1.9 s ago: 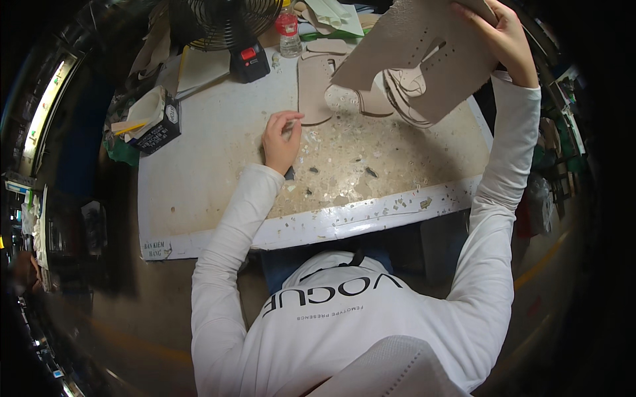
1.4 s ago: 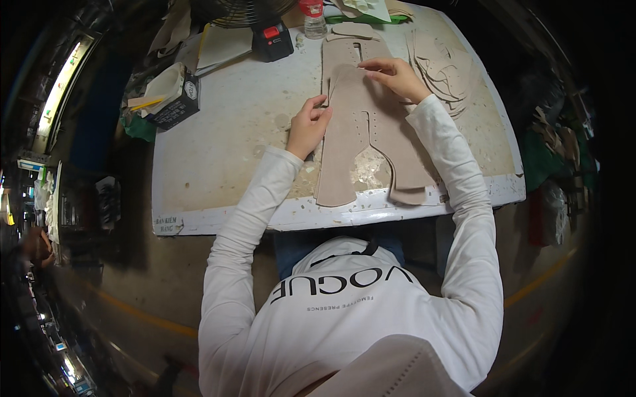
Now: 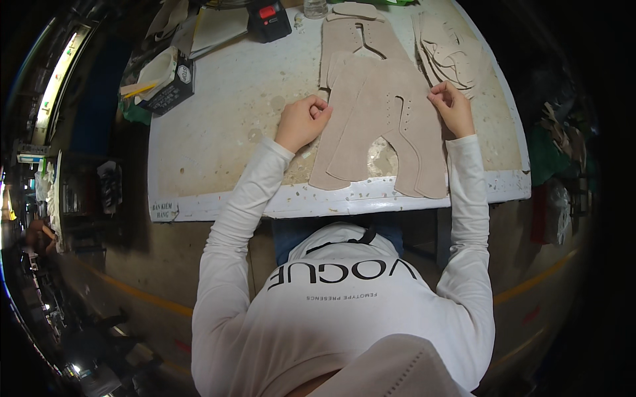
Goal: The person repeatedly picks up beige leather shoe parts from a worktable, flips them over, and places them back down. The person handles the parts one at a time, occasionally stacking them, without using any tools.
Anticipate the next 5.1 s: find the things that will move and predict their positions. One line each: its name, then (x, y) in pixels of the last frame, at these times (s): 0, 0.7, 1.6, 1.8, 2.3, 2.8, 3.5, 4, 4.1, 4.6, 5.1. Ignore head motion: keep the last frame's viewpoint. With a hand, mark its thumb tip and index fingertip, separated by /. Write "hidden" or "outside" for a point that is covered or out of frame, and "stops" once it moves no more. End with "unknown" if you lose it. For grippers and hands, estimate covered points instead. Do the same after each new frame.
large beige leather shoe upper: (383, 114) (412, 124) (360, 114) (357, 116) (464, 67) (361, 105) (354, 134) (356, 134) (357, 132) (353, 135) (353, 135)
large beige leather shoe upper: (396, 99) (422, 156) (297, 141) (297, 141) (297, 141) (297, 141) (286, 156) (288, 153) (288, 153) (289, 166) (289, 166)
small perforated T-shaped leather piece: hidden hidden hidden hidden hidden hidden hidden hidden (356, 67) (350, 85) (343, 133)
small beige leather tongue piece: hidden hidden hidden hidden hidden hidden hidden hidden (356, 65) (351, 86) hidden
small beige leather tongue piece: hidden (350, 74) (350, 74) (350, 74) (350, 74) (350, 75) (349, 75) (352, 81) (356, 64) (351, 88) (337, 101)
left hand: (329, 113)/(322, 110) (401, 144)/(402, 136) (292, 156)/(287, 137) (297, 156)/(296, 134) (275, 176)/(274, 151) (282, 129)/(276, 109) (318, 124)/(325, 116) (316, 131)/(327, 123) (320, 122)/(328, 111) (308, 62)/(307, 57) (338, 136)/(340, 114)
right hand: (431, 95)/(434, 92) (414, 89)/(406, 83) (398, 99)/(398, 87) (384, 104)/(379, 98) (513, 79)/(513, 55) (396, 79)/(391, 62) (366, 72)/(366, 47) (354, 78)/(359, 54) (362, 65)/(368, 44) (359, 91)/(359, 77) (372, 106)/(371, 97)

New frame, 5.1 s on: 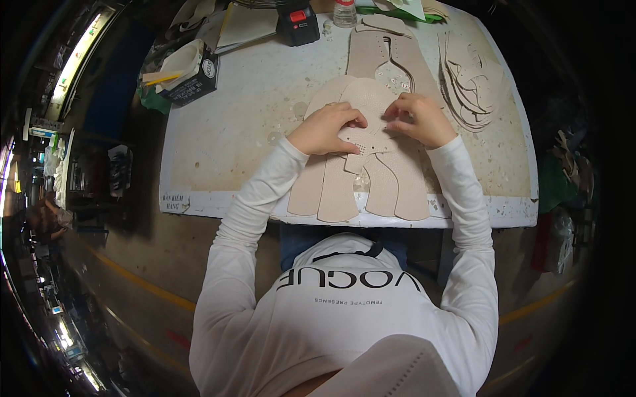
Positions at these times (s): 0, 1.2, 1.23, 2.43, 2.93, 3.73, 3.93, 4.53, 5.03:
small perforated T-shaped leather piece: (362, 146) (364, 91) (364, 91) (350, 88) (357, 88) (280, 72) stops
small beige leather tongue piece: hidden hidden hidden hidden hidden (342, 134) (342, 134) (346, 127) (300, 91)
small beige leather tongue piece: (370, 111) (370, 111) (370, 111) (370, 111) (370, 111) (370, 111) (370, 111) (370, 111) (352, 115)
left hand: (357, 148)/(361, 127) (361, 109)/(359, 90) (360, 108)/(358, 91) (354, 105)/(345, 86) (358, 108)/(349, 85) (287, 76)/(265, 63) (288, 86)/(268, 69) (336, 140)/(343, 125) (292, 81)/(299, 79)
right hand: (393, 122)/(393, 113) (382, 102)/(380, 103) (381, 102)/(380, 103) (369, 127)/(376, 114) (367, 119)/(377, 119) (383, 108)/(380, 104) (381, 110)/(379, 106) (393, 109)/(392, 104) (365, 141)/(352, 130)

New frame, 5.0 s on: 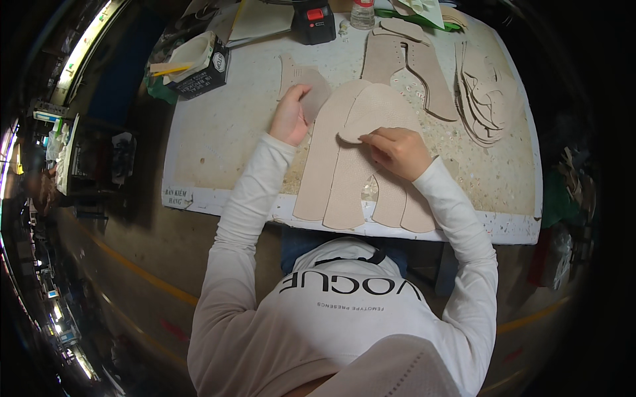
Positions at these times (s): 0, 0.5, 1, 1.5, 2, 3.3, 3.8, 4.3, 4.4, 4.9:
large beige leather shoe upper: (373, 157) (373, 157) (373, 157) (373, 157) (373, 157) (390, 149) (388, 150) (379, 141) (377, 139) (358, 131)
small beige leather tongue piece: (313, 92) (356, 124) (331, 84) (268, 78) hidden hidden hidden hidden hidden hidden
small beige leather tongue piece: (366, 121) (377, 125) (337, 84) (270, 78) hidden (268, 78) stops
left hand: (306, 81)/(313, 79) (361, 116)/(366, 105) (327, 79)/(321, 64) (267, 74)/(255, 67) (305, 65)/(299, 52) (367, 88)/(389, 113) (373, 86)/(388, 109) (375, 78)/(363, 87) (367, 72)/(356, 83) (334, 59)/(325, 72)
right hand: (375, 149)/(364, 136) (395, 114)/(390, 107) (403, 110)/(396, 101) (414, 105)/(407, 98) (415, 102)/(412, 92) (419, 97)/(389, 116) (422, 95)/(393, 109) (366, 94)/(377, 101) (359, 93)/(368, 101) (352, 129)/(350, 123)

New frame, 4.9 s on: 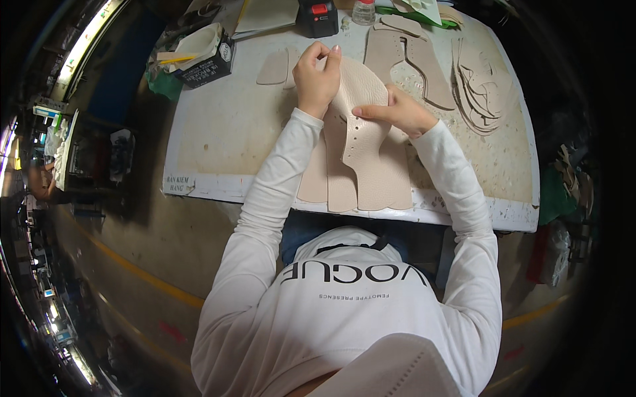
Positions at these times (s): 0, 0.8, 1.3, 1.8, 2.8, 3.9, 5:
large beige leather shoe upper: (362, 114) (369, 126) (371, 119) (375, 120) (383, 118) (429, 176) (429, 176)
large beige leather shoe upper: (316, 164) (316, 164) (316, 164) (316, 164) (316, 164) (316, 164) (345, 124)
left hand: (338, 48)/(329, 61) (339, 49)/(331, 60) (368, 67)/(361, 74) (370, 85)/(376, 81) (367, 174)/(370, 171) (331, 79)/(327, 64) (336, 28)/(353, 42)
right hand: (356, 112)/(353, 109) (391, 207)/(386, 207) (434, 227)/(425, 233) (368, 74)/(365, 73) (383, 59)/(386, 62) (361, 171)/(359, 169) (413, 97)/(408, 88)

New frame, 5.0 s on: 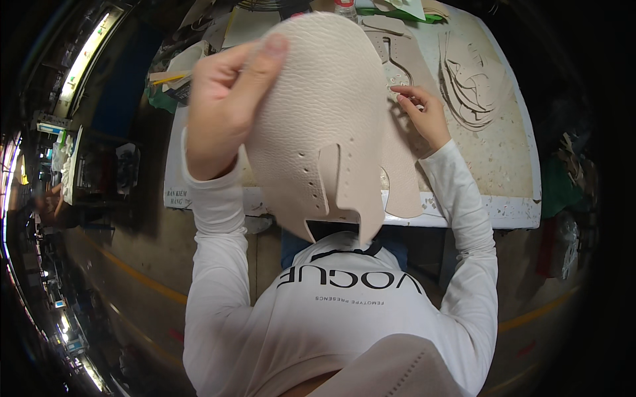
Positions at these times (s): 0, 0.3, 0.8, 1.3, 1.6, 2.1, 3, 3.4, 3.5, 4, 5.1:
large beige leather shoe upper: (320, 134) (361, 148) (364, 161) (364, 163) (366, 160) (356, 154) (333, 136) (338, 140) (342, 142) (347, 139) (366, 137)
left hand: (279, 47)/(306, 56) (356, 97)/(362, 113) (346, 100)/(365, 119) (344, 100)/(365, 122) (348, 101)/(364, 119) (348, 97)/(340, 112) (296, 70)/(295, 84) (303, 70)/(300, 85) (308, 72)/(306, 88) (342, 89)/(348, 91) (351, 143)/(351, 135)
right hand: (398, 98)/(393, 89) (389, 99)/(378, 104) (383, 103)/(364, 119) (386, 104)/(364, 124) (387, 102)/(366, 120) (344, 114)/(357, 116) (340, 179)/(340, 176) (368, 230)/(378, 229) (375, 241)/(384, 240) (386, 173)/(375, 180) (362, 81)/(368, 88)

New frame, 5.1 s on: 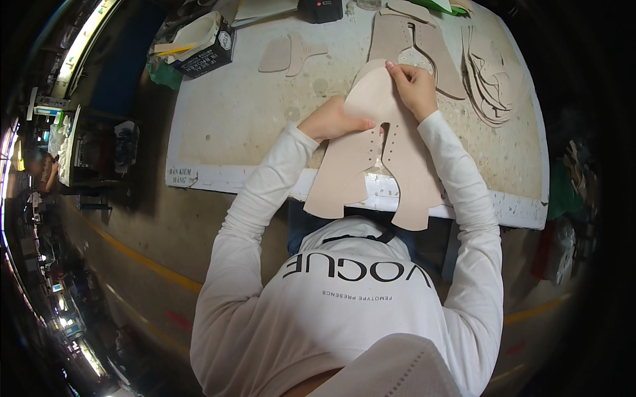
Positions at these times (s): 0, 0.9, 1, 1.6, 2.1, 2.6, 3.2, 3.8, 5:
large beige leather shoe upper: (429, 174) (429, 174) (429, 174) (410, 139) (405, 106) (404, 96) (409, 84) (386, 100) (184, 97)
large beige leather shoe upper: (384, 121) (406, 112) (406, 112) (420, 152) (389, 130) (394, 118) (394, 118) (384, 105) (187, 102)
left hand: (373, 126)/(371, 118) (342, 212)/(351, 210) (327, 181)/(337, 162) (409, 171)/(406, 131) (351, 118)/(348, 98) (325, 120)/(322, 103) (370, 129)/(377, 101) (355, 80)/(356, 61) (134, 69)/(132, 59)
right hand: (387, 63)/(391, 72) (411, 62)/(417, 73) (413, 64)/(419, 67) (432, 108)/(415, 99) (421, 109)/(405, 96) (450, 115)/(451, 98) (456, 122)/(449, 93) (424, 137)/(424, 110) (441, 128)/(438, 113)

